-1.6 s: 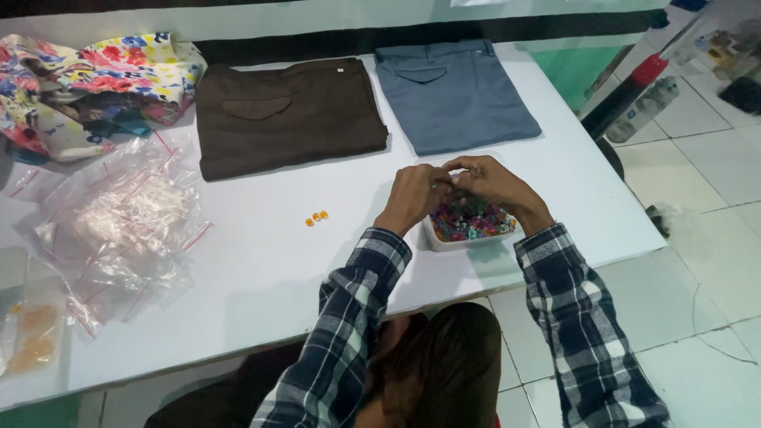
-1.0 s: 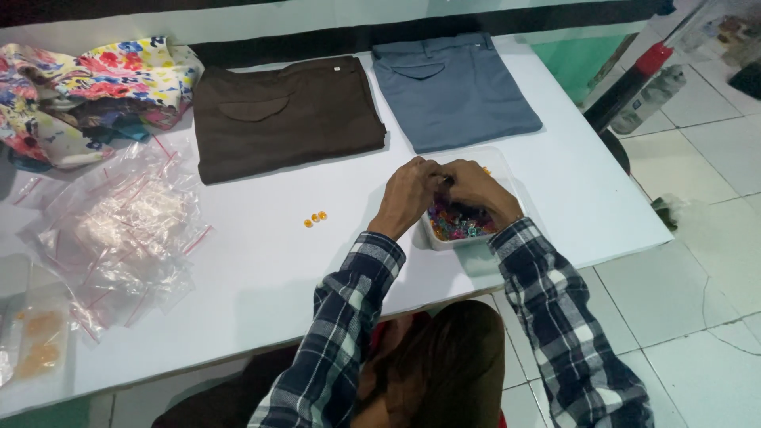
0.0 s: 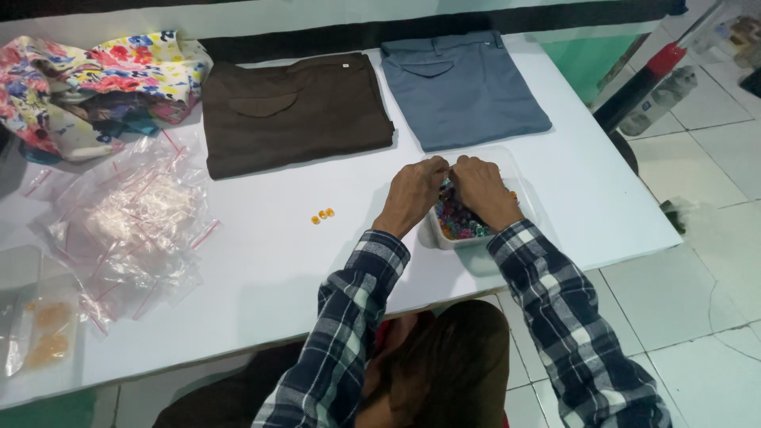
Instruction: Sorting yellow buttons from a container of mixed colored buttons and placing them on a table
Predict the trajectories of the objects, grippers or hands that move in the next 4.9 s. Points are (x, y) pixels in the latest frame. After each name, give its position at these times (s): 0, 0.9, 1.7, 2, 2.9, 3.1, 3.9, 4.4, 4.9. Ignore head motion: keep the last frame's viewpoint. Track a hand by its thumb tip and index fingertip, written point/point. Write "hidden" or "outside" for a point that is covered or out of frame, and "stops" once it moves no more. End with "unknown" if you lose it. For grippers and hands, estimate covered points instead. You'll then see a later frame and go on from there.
yellow button: hidden (449, 175) (334, 229) (325, 218) (329, 216) stops
yellow button: hidden (443, 175) (315, 234) (316, 230) (317, 220) (315, 219) (321, 220) stops
left hand: (440, 176)/(448, 169) (446, 180)/(447, 166) (313, 241)/(309, 235) (314, 225)/(313, 217) (316, 224)/(310, 207) (309, 227)/(309, 210) (314, 231)/(307, 207) (418, 215)/(421, 206) (442, 202)/(450, 202)
right hand: (457, 171)/(462, 176) (452, 180)/(447, 160) (327, 232)/(327, 222) (322, 219)/(322, 209) (323, 222)/(322, 202) (320, 223)/(322, 202) (325, 226)/(330, 195) (454, 191)/(448, 188) (473, 197)/(478, 186)

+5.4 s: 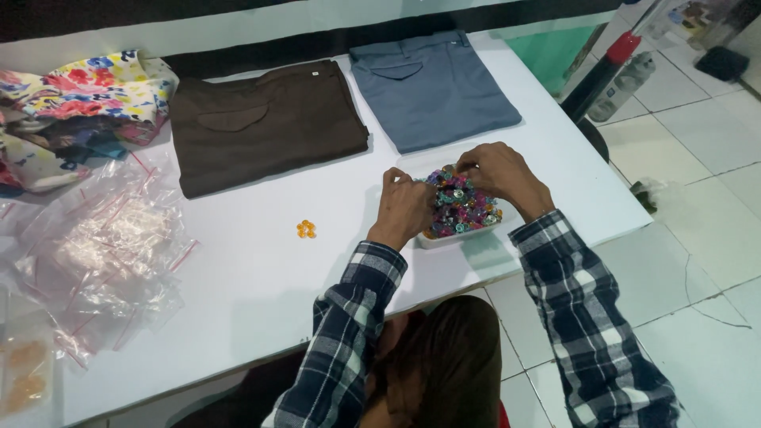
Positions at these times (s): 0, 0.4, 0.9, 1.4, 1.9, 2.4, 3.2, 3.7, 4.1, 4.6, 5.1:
yellow button: hidden hidden hidden (447, 173) (441, 175) (350, 219) (312, 236) stops
yellow button: hidden hidden hidden hidden hidden (342, 219) (305, 237) stops
left hand: (426, 210)/(430, 205) (423, 206)/(429, 188) (427, 204)/(433, 201) (425, 193)/(431, 176) (434, 182)/(438, 167) (335, 224)/(328, 212) (300, 248)/(285, 231) (297, 247)/(291, 237) stops
right hand: (468, 173)/(460, 173) (454, 195)/(452, 186) (468, 177)/(464, 172) (448, 173)/(444, 173) (435, 173)/(425, 177) (340, 222)/(336, 212) (304, 244)/(307, 228) stops

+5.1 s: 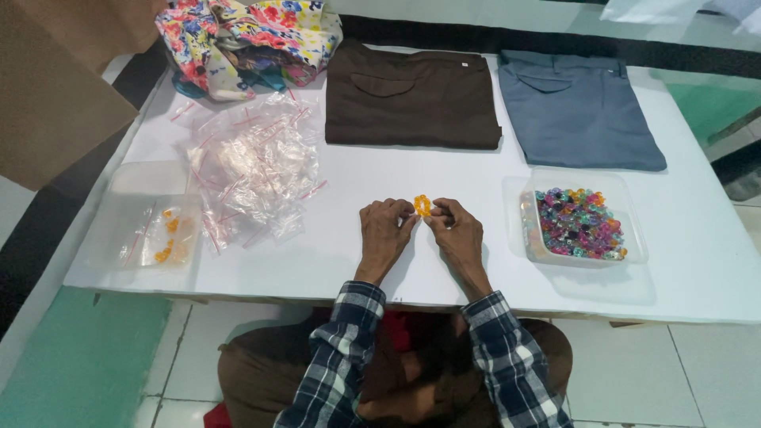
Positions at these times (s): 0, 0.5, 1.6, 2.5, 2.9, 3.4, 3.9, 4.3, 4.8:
yellow button: hidden hidden hidden hidden hidden (643, 217) (626, 206) (527, 223) (426, 224)
yellow button: hidden hidden hidden hidden hidden hidden hidden (506, 218) (419, 222)
left hand: (416, 218)/(412, 214) (416, 218)/(411, 214) (422, 218)/(417, 214) (577, 214)/(587, 217) (591, 219)/(603, 216) (606, 238)/(612, 239) (603, 216)/(613, 211) (505, 221)/(505, 210) (417, 231)/(418, 219)
right hand: (426, 219)/(434, 203) (427, 219)/(434, 203) (434, 224)/(441, 206) (623, 229)/(617, 224) (633, 214)/(628, 206) (653, 221)/(646, 212) (635, 210)/(630, 198) (523, 227)/(530, 217) (426, 233)/(430, 218)

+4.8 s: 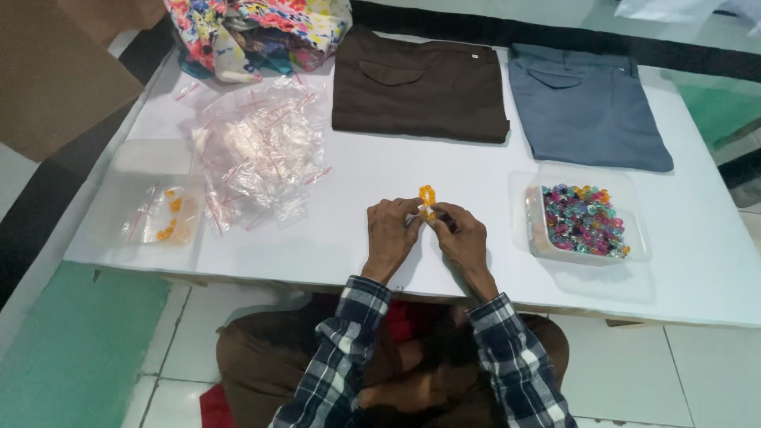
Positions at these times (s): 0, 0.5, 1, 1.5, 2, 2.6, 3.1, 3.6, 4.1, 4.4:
small clear zip bag: hidden hidden hidden hidden hidden (280, 198) (327, 200) (379, 209) stops
left hand: (422, 219)/(423, 206) (421, 216)/(418, 201) (420, 212)/(416, 200) (388, 210)/(394, 201) (271, 230)/(248, 202) (275, 216)/(256, 201) (281, 195)/(291, 190) (360, 211)/(353, 209) (381, 209)/(381, 206) (383, 210)/(380, 204)
right hand: (430, 221)/(434, 206) (427, 219)/(440, 197) (433, 214)/(437, 195) (420, 213)/(425, 202) (274, 214)/(257, 191) (299, 176)/(292, 170) (353, 188)/(342, 187) (398, 186)/(400, 169) (387, 213)/(379, 204) (390, 209)/(386, 196)

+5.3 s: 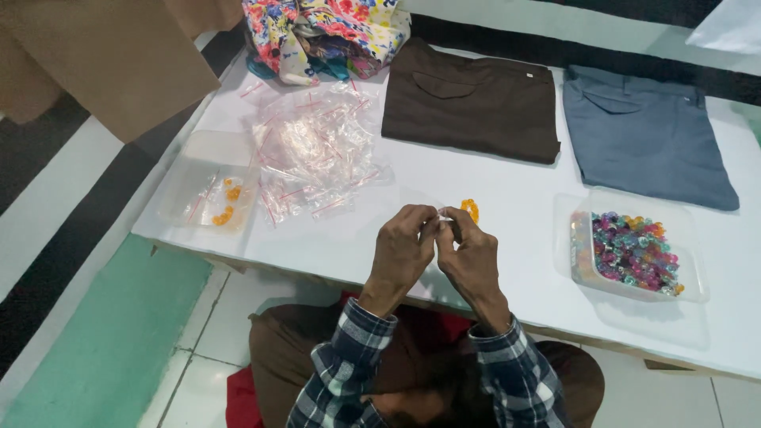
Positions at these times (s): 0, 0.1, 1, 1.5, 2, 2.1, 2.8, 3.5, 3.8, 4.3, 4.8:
small clear zip bag: (440, 221) (439, 220) (443, 248) (441, 258) (450, 244) (452, 226) (431, 207) (435, 213) stops
left hand: (434, 219)/(435, 216) (425, 219)/(430, 213) (433, 250)/(442, 241) (437, 263)/(431, 258) (450, 234)/(446, 232) (454, 209)/(451, 209) (429, 200)/(431, 195) (442, 208)/(442, 203) (444, 208)/(442, 204) (435, 204)/(435, 201) (437, 204)/(439, 202)
right hand: (447, 226)/(440, 211) (450, 223)/(450, 204) (452, 257)/(447, 251) (464, 261)/(452, 251) (462, 245)/(466, 238) (470, 226)/(472, 211) (471, 227)/(472, 219) (469, 204)/(470, 192) (466, 203)/(461, 185) (477, 219)/(476, 207) (486, 219)/(485, 209)

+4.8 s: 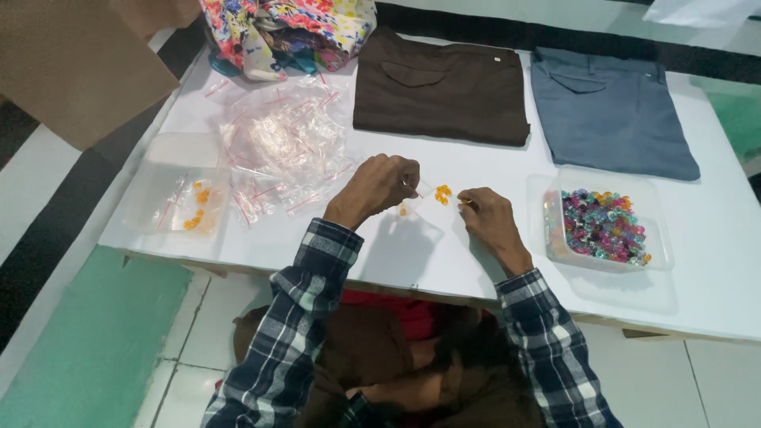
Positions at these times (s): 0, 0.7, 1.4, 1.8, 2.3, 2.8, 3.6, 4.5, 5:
small clear zip bag: (409, 202) (412, 204) (408, 196) (409, 201) (410, 199) (411, 197) (410, 198) (407, 198) (423, 188)
right hand: (461, 205)/(460, 194) (430, 184)/(430, 168) (443, 202)/(443, 195) (439, 180)/(437, 170) (446, 172)/(443, 160) (454, 193)/(452, 188) (447, 177)/(446, 168) (421, 186)/(420, 175) (431, 187)/(444, 160)

